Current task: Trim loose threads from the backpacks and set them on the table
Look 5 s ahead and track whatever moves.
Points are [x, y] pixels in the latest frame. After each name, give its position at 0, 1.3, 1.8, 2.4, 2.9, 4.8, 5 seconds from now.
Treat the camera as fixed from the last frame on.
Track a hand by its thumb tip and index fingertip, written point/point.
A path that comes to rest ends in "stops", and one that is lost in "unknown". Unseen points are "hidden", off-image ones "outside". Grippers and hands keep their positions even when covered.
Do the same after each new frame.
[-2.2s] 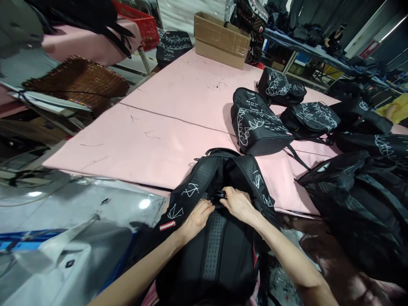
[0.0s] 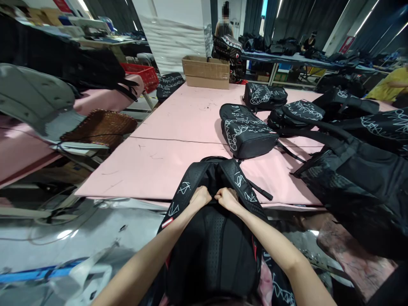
small black thread snips: [215, 198] [217, 196] [228, 195] [233, 204] [224, 201] [256, 190] [262, 192]
left hand: [209, 198]/[208, 200] [209, 193]/[212, 198] [207, 203]/[216, 194] [201, 213]/[214, 201] [169, 194]/[177, 195] [180, 181]/[181, 179] [230, 154]/[231, 146]
right hand: [217, 197]/[216, 198] [219, 194]/[220, 195] [227, 194]/[225, 192] [232, 198]/[226, 198] [229, 202]/[219, 193] [254, 189]/[254, 189] [259, 187]/[258, 188]

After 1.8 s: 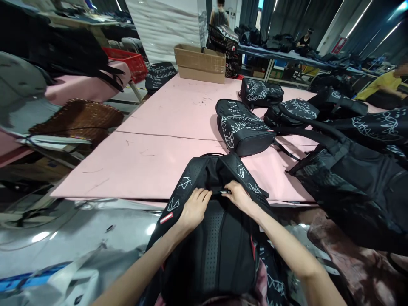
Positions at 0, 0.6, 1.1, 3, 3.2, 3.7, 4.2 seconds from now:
black backpack with white scribble print: [214, 234] [214, 230] [207, 228] hidden hidden hidden outside
black backpack with white scribble print: [244, 128] [244, 128] [244, 128] [244, 128] [244, 128] [232, 140] [194, 221]
small black thread snips: [225, 193] [230, 202] [220, 199] [253, 188] [258, 189] [271, 194] [256, 229]
left hand: [204, 202]/[213, 193] [198, 212]/[211, 199] [163, 193]/[172, 194] [174, 179]/[176, 177] [228, 152]/[229, 143] [223, 154]/[230, 151] outside/[194, 298]
right hand: [224, 192]/[222, 190] [230, 197]/[223, 197] [227, 201]/[216, 192] [251, 187]/[250, 186] [255, 185]/[254, 185] [268, 188]/[262, 190] [247, 229]/[244, 229]

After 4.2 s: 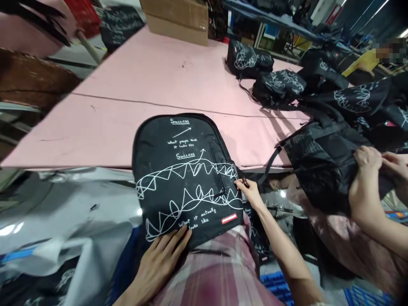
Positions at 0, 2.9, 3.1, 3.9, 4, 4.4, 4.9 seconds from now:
black backpack with white scribble print: [186, 180] hidden [184, 170] [190, 181] [191, 184] [185, 191] [188, 196]
small black thread snips: [245, 182] [240, 148] [240, 148] [250, 148] [251, 151] [249, 182] [245, 194]

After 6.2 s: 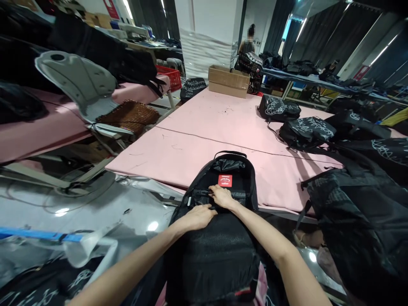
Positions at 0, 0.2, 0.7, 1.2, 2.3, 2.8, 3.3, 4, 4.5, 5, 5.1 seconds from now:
black backpack with white scribble print: [215, 229] [215, 228] [218, 232] [221, 235] [221, 235] [221, 235] [221, 236] [219, 234] [224, 224] [230, 208] [229, 208]
small black thread snips: [211, 194] [211, 194] [227, 201] [230, 202] [228, 201] [228, 201] [229, 201] [241, 199] [273, 221] [276, 230] [271, 229]
right hand: [211, 194]/[209, 189] [212, 194]/[211, 193] [227, 201]/[226, 200] [229, 202]/[229, 200] [228, 201]/[228, 200] [228, 201]/[228, 200] [228, 201]/[228, 200] [244, 198]/[240, 195] [270, 223]/[268, 218] [266, 228]/[266, 231] [263, 228]/[264, 232]

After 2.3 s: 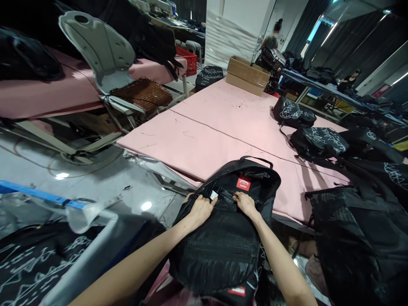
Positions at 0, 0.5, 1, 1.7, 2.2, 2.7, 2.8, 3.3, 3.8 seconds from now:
black backpack with white scribble print: [223, 229] [223, 230] [223, 231] [224, 229] [231, 221] [240, 207] [239, 206] [234, 207] [240, 216]
small black thread snips: [235, 198] [234, 198] [235, 198] [249, 199] [276, 226] [280, 236] [277, 234] [282, 240] [261, 236]
left hand: [213, 209]/[215, 199] [211, 207]/[216, 199] [216, 211]/[215, 202] [210, 201]/[216, 196] [221, 207]/[215, 220] [265, 225]/[267, 221] [264, 226]/[265, 222] [230, 145]/[228, 154] [206, 201]/[204, 204]
right hand: [234, 198]/[234, 197] [234, 198]/[234, 197] [234, 198]/[234, 197] [253, 199]/[248, 195] [274, 228]/[272, 222] [272, 232]/[272, 236] [270, 232]/[271, 236] [271, 234]/[271, 241] [259, 235]/[252, 231]

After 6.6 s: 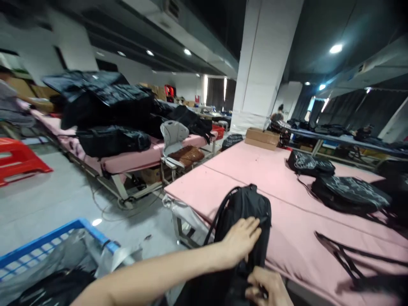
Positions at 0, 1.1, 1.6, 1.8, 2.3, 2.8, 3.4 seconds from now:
black backpack with white scribble print: [237, 242] [240, 257] stops
left hand: [253, 251]/[260, 233] [223, 302]/[225, 304] [219, 295]/outside outside/[229, 305] outside [213, 305]/outside [217, 304]/outside
right hand: [246, 293]/[247, 294] outside outside outside [240, 279]/[239, 281] [237, 278]/[235, 283] [235, 275]/[239, 282]

